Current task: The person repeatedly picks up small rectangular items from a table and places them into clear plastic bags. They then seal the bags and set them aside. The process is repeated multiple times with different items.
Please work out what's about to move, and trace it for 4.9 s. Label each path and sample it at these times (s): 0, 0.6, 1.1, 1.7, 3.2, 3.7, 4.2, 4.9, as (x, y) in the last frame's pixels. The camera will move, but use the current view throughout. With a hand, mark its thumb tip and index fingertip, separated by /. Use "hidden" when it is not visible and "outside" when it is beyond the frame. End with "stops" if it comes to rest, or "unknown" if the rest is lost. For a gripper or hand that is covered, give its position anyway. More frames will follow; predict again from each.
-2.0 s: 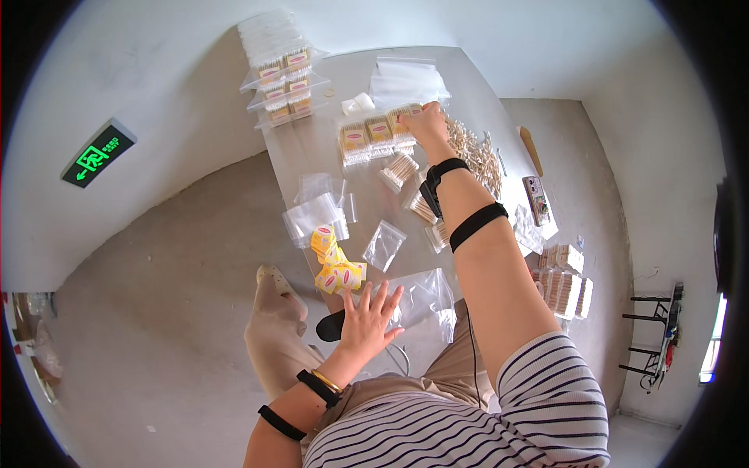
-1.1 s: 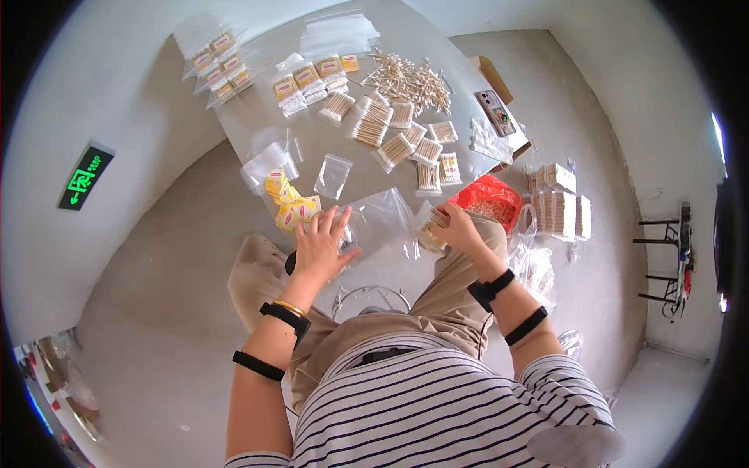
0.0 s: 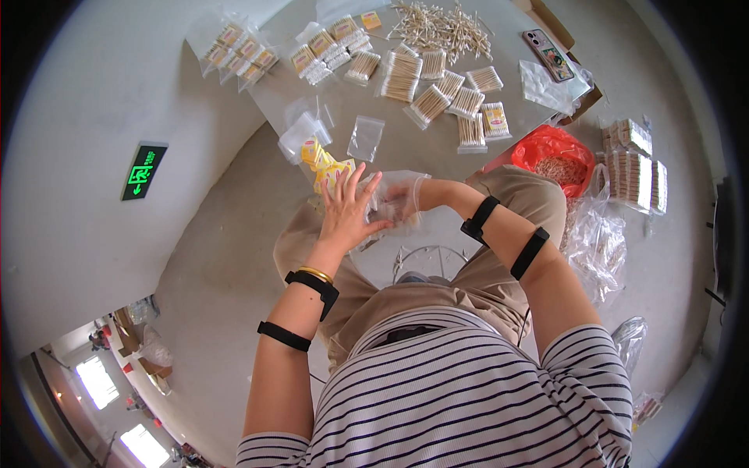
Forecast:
large clear zip bag: (382, 201) (373, 213) (377, 217) (379, 216) (384, 215) (388, 213) (385, 202) (386, 203)
bunch of cotton swab packets: (384, 209) (373, 210) (370, 220) (369, 223) (375, 219) (377, 217) hidden hidden
left hand: (388, 222)/(378, 172) (422, 233)/(411, 242) (444, 232)/(431, 239) (353, 230)/(315, 215) (383, 248)/(327, 200) (383, 242)/(338, 192) (387, 233)/(365, 185) (388, 239)/(371, 189)
right hand: (402, 222)/(385, 203) (395, 224)/(383, 205) (391, 234)/(375, 221) (391, 241)/(373, 229) (399, 238)/(383, 227) (395, 238)/(386, 225) (393, 216)/(387, 208) (398, 216)/(375, 195)

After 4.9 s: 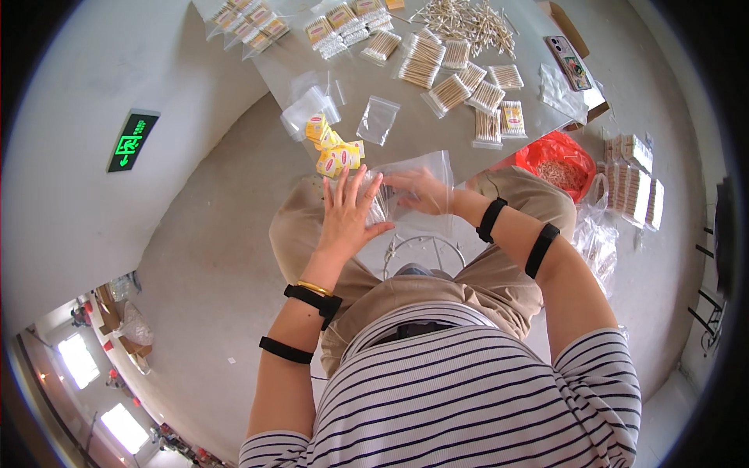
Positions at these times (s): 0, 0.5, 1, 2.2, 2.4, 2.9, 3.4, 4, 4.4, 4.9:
left hand: (392, 227)/(379, 174) (393, 230)/(383, 176) (397, 232)/(376, 168) (401, 228)/(386, 167) (395, 230)/(379, 171) (401, 229)/(384, 171) (403, 225)/(388, 171) (400, 225)/(386, 173) (403, 223)/(388, 174) (413, 229)/(396, 176)
right hand: (401, 204)/(380, 180) (395, 196)/(377, 174) (394, 204)/(373, 174) (455, 148)/(441, 155) (414, 180)/(406, 186) (389, 208)/(389, 211) (399, 215)/(394, 216) (392, 190)/(383, 189) (421, 71)/(425, 73) (329, 39)/(355, 15)

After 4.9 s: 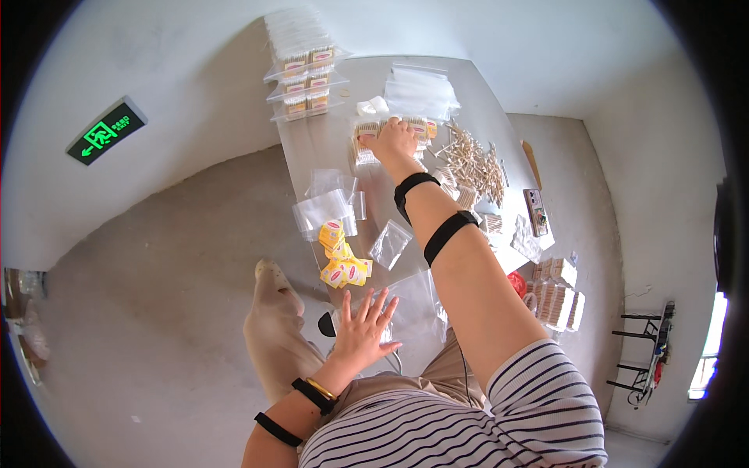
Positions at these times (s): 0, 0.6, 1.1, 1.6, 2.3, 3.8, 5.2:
large clear zip bag: (398, 308) (398, 308) (398, 308) (401, 303) (375, 307) (376, 302) (381, 304)
bunch of cotton swab packets: hidden (392, 127) (455, 236) (426, 295) (370, 307) (369, 304) hidden
left hand: (398, 344)/(395, 297) (400, 344)/(396, 298) (395, 341)/(395, 296) (383, 335)/(384, 287) (375, 344)/(374, 289) (377, 328)/(386, 295) (374, 331)/(386, 303)
right hand: (360, 139)/(391, 125) (381, 133)/(405, 126) (460, 234)/(455, 222) (424, 297)/(414, 286) (380, 312)/(360, 293) (375, 316)/(370, 290) (406, 289)/(399, 287)

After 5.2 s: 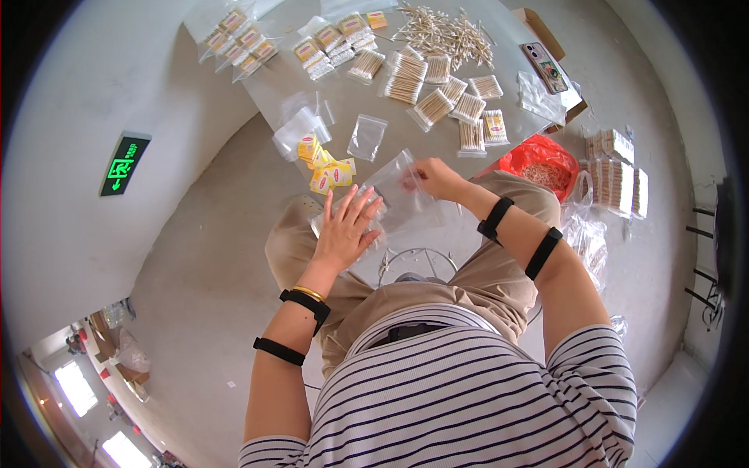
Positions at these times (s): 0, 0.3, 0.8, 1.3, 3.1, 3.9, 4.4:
large clear zip bag: (380, 201) (379, 202) (378, 200) (381, 199) (386, 196) (370, 210) (368, 212)
bunch of cotton swab packets: hidden hidden hidden hidden (448, 182) (395, 220) (390, 221)
right hand: (409, 180)/(402, 180) (384, 205)/(370, 196) (389, 209)/(378, 207) (390, 207)/(382, 205) (442, 188)/(446, 171) (398, 229)/(383, 218) (393, 232)/(372, 213)

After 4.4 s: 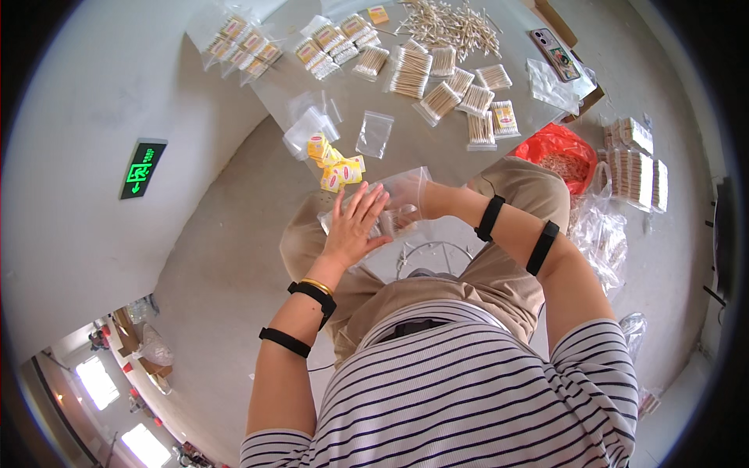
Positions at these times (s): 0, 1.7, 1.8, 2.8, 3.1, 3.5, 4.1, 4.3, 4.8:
large clear zip bag: (378, 208) (375, 208) (374, 209) (379, 223) (383, 224) (384, 216) (397, 196) stops
left hand: (392, 240)/(385, 194) (399, 235)/(395, 195) (403, 235)/(399, 195) (439, 235)/(437, 253) (437, 272)/(427, 250) (389, 245)/(384, 209) (409, 224)/(399, 182) (412, 228)/(400, 183) unknown
right hand: (404, 228)/(383, 209) (403, 230)/(389, 205) (402, 228)/(389, 204) (404, 222)/(400, 217) (409, 230)/(399, 221) (410, 227)/(401, 218) (417, 199)/(406, 187) (413, 202)/(401, 195) (413, 201)/(396, 191)

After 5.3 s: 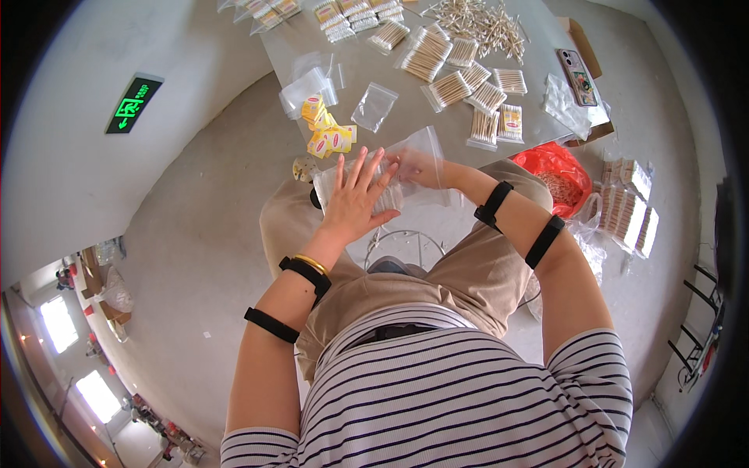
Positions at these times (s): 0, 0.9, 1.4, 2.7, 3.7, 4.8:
left hand: (398, 213)/(396, 164) (343, 204)/(303, 164) (362, 222)/(314, 182) (388, 209)/(394, 167) (389, 209)/(402, 178) (407, 218)/(414, 184)
right hand: (398, 181)/(380, 161) (403, 201)/(401, 194) (403, 205)/(395, 194) (398, 201)/(389, 161) (400, 196)/(387, 164) (334, 28)/(362, 5)

